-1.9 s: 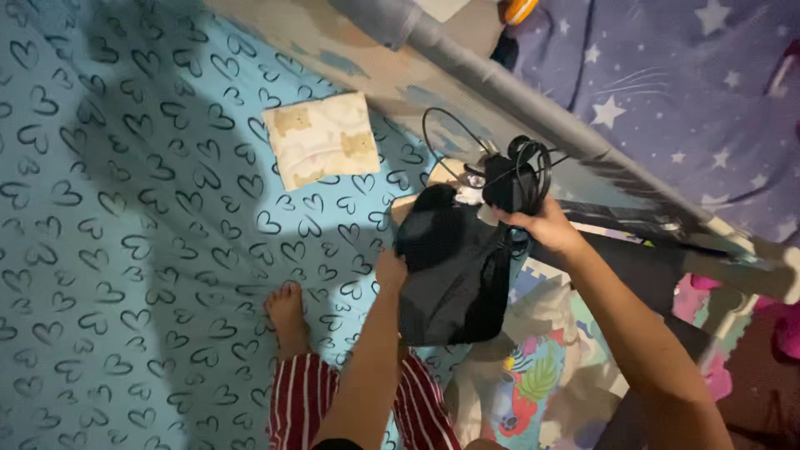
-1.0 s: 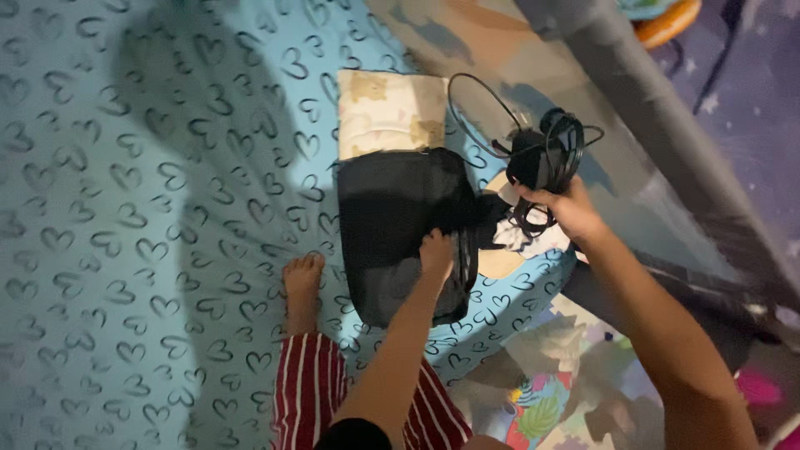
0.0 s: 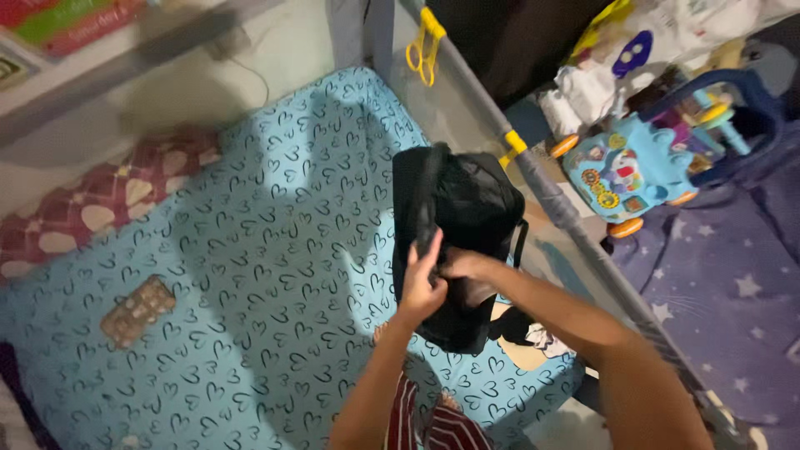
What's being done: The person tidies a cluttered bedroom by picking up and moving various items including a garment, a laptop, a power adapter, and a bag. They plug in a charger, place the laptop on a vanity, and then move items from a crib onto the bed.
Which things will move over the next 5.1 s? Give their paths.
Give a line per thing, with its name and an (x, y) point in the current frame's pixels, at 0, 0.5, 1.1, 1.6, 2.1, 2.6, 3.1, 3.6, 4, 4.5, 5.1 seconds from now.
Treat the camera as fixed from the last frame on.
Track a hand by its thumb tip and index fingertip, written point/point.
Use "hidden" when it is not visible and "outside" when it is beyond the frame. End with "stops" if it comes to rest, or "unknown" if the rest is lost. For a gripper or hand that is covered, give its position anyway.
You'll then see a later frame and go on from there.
black bag: (452, 238) (380, 181) (467, 156) (612, 62) (579, 117) (561, 116) (608, 23) (693, 14) (683, 51) (708, 61) (721, 54)
white face mask: hidden (459, 222) (589, 167) (707, 99) (651, 148) (625, 152) (718, 93) outside outside outside (536, 218)
left hand: (437, 279)/(438, 230) (391, 227)/(377, 174) (471, 181)/(445, 136) (501, 227)/(480, 200) (493, 268)/(474, 252) (510, 261)/(501, 242) (565, 211)/(528, 175) (561, 214)/(528, 172) (557, 218)/(524, 178) (554, 217)/(523, 177) (524, 222)/(498, 208)
right hand: (428, 270)/(431, 262) (454, 221)/(469, 185) (511, 175)/(521, 166) (632, 98)/(645, 86) (599, 143)/(630, 106) (588, 150)/(587, 135) (671, 29)/(674, 7) (776, 15)/outside (733, 88)/(732, 87) (742, 81)/(760, 74) (561, 214)/(545, 186)

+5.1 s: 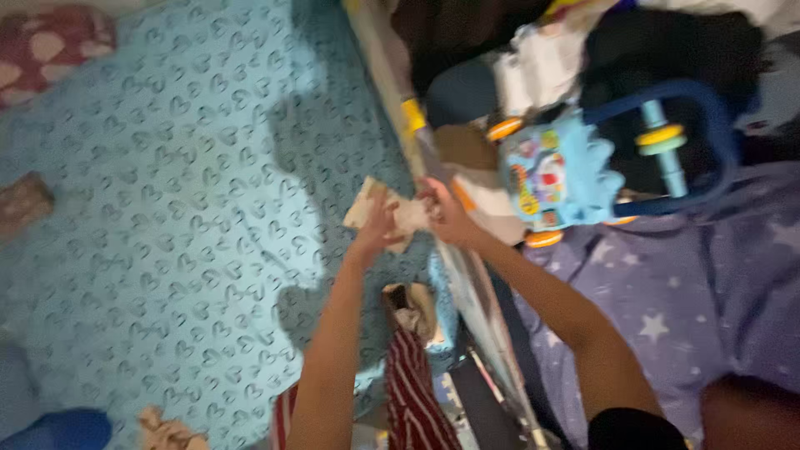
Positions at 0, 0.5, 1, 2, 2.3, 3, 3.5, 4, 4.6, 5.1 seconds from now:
small cream bear-print pillow: (375, 212) (375, 212) (375, 212) (375, 212) (375, 212) (385, 207) (386, 223) (401, 267) (261, 233) (133, 308)
white face mask: (410, 216) (340, 289) (326, 309) (310, 295) (288, 303) (295, 315) (301, 320) (294, 332) outside outside
beige burp cloth: (421, 312) (421, 312) (421, 312) (322, 259) (303, 266) (305, 268) (309, 261) (284, 248) (81, 418) outside
black socks: (398, 297) (398, 297) (397, 307) (374, 240) (373, 315) (392, 231) (389, 252) (410, 304) (280, 284) (97, 393)
white patterned bib with dark trim: (416, 325) (416, 325) (416, 325) (416, 325) (416, 325) (368, 262) (360, 269) (331, 294) (262, 355) outside
left hand: (397, 216)/(381, 192) (328, 289)/(326, 284) (313, 313)/(313, 308) (305, 274)/(293, 268) (280, 282)/(271, 272) (286, 289)/(282, 288) (292, 282)/(289, 278) (270, 284)/(269, 276) outside outside
right hand: (432, 220)/(421, 183) (368, 284)/(374, 263) (402, 320)/(414, 284) (380, 267)/(382, 249) (382, 329)/(386, 309) (395, 235)/(411, 234) (396, 258)/(413, 248) (419, 304)/(431, 280) (297, 273)/(291, 243) (120, 368)/(99, 339)

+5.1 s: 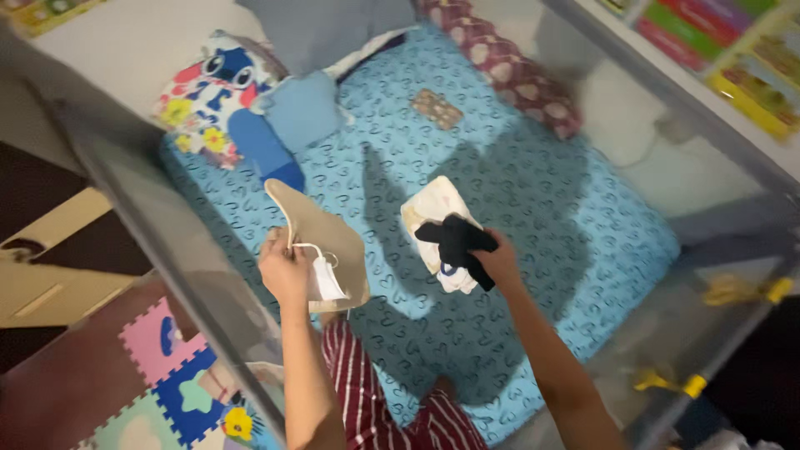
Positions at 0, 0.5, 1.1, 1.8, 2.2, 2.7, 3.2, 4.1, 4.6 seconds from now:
small cream bear-print pillow: (438, 215) (314, 148) (233, 60) (233, 60) hidden hidden hidden hidden hidden
white face mask: (325, 278) (204, 231) (212, 190) (444, 278) (525, 344) (558, 380) (562, 413) outside (554, 423)
beige burp cloth: (322, 244) (205, 219) (223, 169) (461, 219) (538, 336) (536, 335) (584, 385) (599, 437) (599, 437)
black socks: (459, 244) (324, 143) (340, 81) (546, 269) (601, 381) (572, 417) (558, 449) outside (578, 429)
white patterned bib with dark trim: (456, 275) (297, 171) (296, 98) (521, 253) (578, 330) (620, 386) outside (634, 447) (634, 447)
left hand: (298, 246)/(290, 226) (172, 204)/(162, 190) (194, 160)/(190, 138) (483, 262)/(489, 221) (558, 314)/(573, 295) (595, 374)/(613, 377) outside outside (604, 412)/(594, 401)
right hand: (471, 250)/(482, 231) (323, 132)/(328, 122) (322, 68)/(328, 61) (561, 268)/(567, 241) (626, 391)/(642, 367) (628, 441)/(651, 407) outside outside outside

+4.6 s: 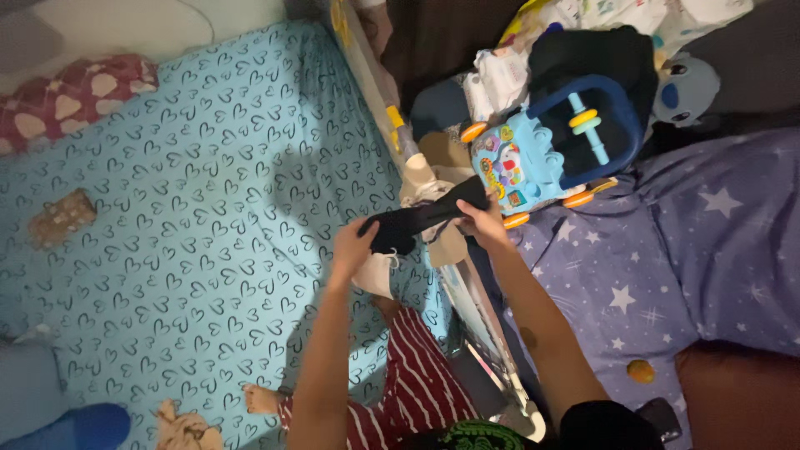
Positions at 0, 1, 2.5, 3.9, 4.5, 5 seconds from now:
white face mask: (374, 275) (367, 307) (333, 313) (169, 386) (69, 302) (93, 300)
black socks: (422, 217) (477, 244) (460, 210) (447, 192) stops
crumpled tan garment: (186, 429) (186, 429) (186, 429) (151, 429) (34, 289) (79, 280)
left hand: (376, 225)/(371, 224) (359, 277)/(357, 272) (318, 287)/(311, 278) (142, 382)/(145, 385) (24, 296)/(45, 293) (65, 295)/(65, 296)
right hand: (460, 203)/(471, 188) (385, 264)/(381, 251) (392, 216)/(401, 186) (183, 326)/(181, 321) (101, 234)/(106, 228) (106, 211)/(109, 202)

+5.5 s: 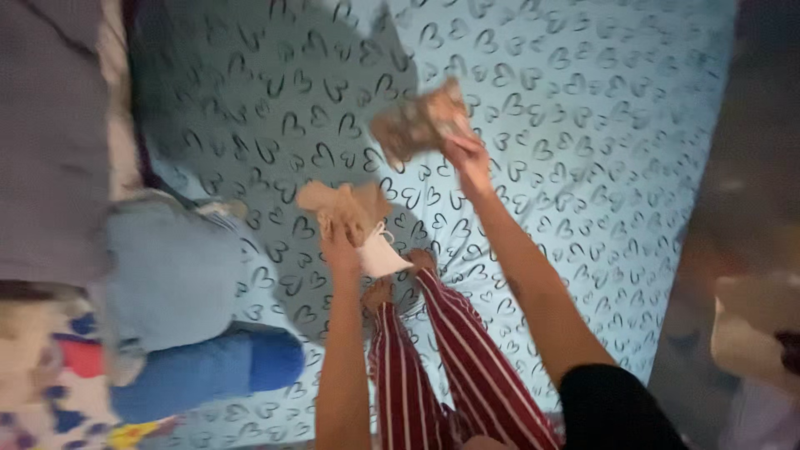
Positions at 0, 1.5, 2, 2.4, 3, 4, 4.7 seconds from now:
white face mask: (381, 255) outside outside outside outside outside outside
crumpled tan garment: (344, 207) (635, 344) outside outside outside stops
small brown patterned pillow: (421, 122) (54, 299) stops
left hand: (336, 219)/(336, 214) (680, 399)/(658, 378) outside (740, 448)/(726, 422) outside outside outside
right hand: (450, 147)/(446, 139) (727, 435)/(699, 398) outside outside outside outside outside

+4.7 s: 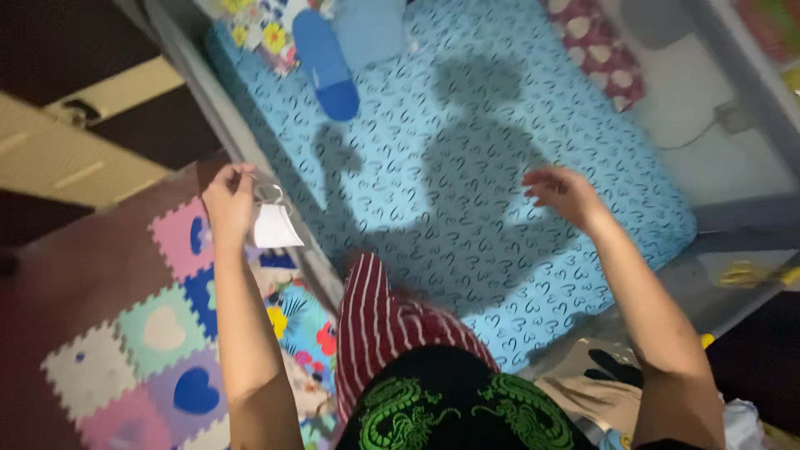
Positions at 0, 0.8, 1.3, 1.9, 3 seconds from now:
white face mask: (275, 225) (228, 280) (123, 281) (46, 348) (251, 312)
floral pillow: (304, 337) (304, 337) (304, 337) (304, 337) (325, 324)
left hand: (247, 175)/(249, 170) (174, 231)/(168, 219) (92, 240)/(90, 226) (37, 306)/(37, 290) (245, 292)/(236, 293)
right hand: (534, 189)/(526, 179) (438, 151)/(429, 144) (314, 215)/(299, 206) (177, 223)/(174, 215) (276, 288)/(287, 252)

